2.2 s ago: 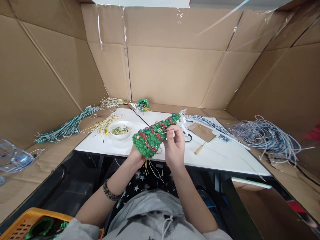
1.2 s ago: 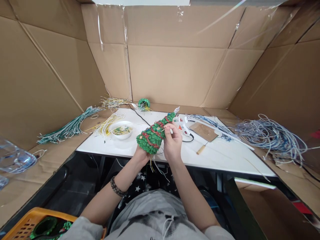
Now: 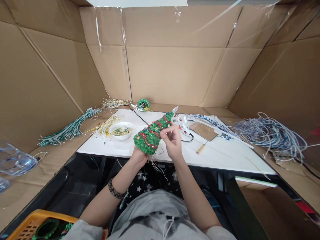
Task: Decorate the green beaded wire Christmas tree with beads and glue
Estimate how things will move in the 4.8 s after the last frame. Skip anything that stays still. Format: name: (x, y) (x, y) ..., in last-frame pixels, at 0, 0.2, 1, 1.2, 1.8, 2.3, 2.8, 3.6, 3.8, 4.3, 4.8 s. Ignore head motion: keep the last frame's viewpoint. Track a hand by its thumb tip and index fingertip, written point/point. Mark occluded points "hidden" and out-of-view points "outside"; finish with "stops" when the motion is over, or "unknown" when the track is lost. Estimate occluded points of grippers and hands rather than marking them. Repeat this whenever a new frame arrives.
green beaded Christmas tree: (153, 134) (153, 135) (149, 133) (147, 131) stops
white hot glue gun: (182, 125) (182, 125) (181, 123) (181, 120) (170, 146) stops
left hand: (152, 132)/(154, 128) (153, 133)/(153, 129) (147, 132)/(145, 131) (146, 132)/(143, 130) stops
right hand: (161, 132)/(164, 134) (159, 133)/(163, 133) (178, 129)/(183, 128) (176, 124)/(181, 126) (175, 147)/(169, 143) (174, 145)/(169, 143) (173, 145)/(168, 144) stops

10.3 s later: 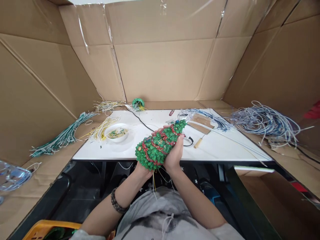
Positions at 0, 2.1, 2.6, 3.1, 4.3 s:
green beaded Christmas tree: (158, 147) (159, 150) stops
right hand: (181, 133)/(165, 129) (178, 155)/(177, 126) (173, 150)/(179, 128) (175, 151)/(182, 127) (175, 152)/(180, 127)

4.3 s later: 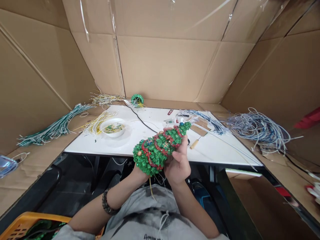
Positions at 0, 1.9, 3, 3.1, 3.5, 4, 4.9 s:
green beaded Christmas tree: (158, 150) (158, 149) (157, 151) (157, 150) (158, 147) (167, 139) (169, 141)
left hand: (156, 143)/(158, 138) (155, 146)/(157, 141) (155, 147)/(159, 141) (156, 147)/(159, 142) (154, 145)/(157, 141) (159, 143)/(155, 147) (165, 154)/(152, 160)
right hand: (172, 152)/(178, 127) (166, 150)/(175, 132) (165, 150)/(179, 129) (166, 150)/(179, 129) (166, 149)/(177, 128) (190, 125)/(179, 122) (192, 130)/(185, 122)

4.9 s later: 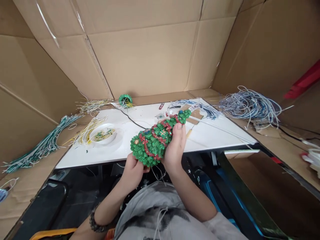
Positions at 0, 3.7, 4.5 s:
green beaded Christmas tree: (157, 140) (150, 150) (145, 144)
left hand: (154, 153)/(143, 163) (160, 183)/(156, 141) (155, 171)/(153, 139)
right hand: (177, 123)/(171, 117) (162, 143)/(172, 118) (154, 136)/(163, 116)

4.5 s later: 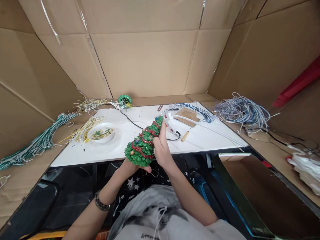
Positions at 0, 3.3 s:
green beaded Christmas tree: (144, 145) (151, 137)
left hand: (153, 172)/(151, 140) (142, 155)/(148, 147)
right hand: (153, 137)/(162, 118) (169, 122)/(160, 119)

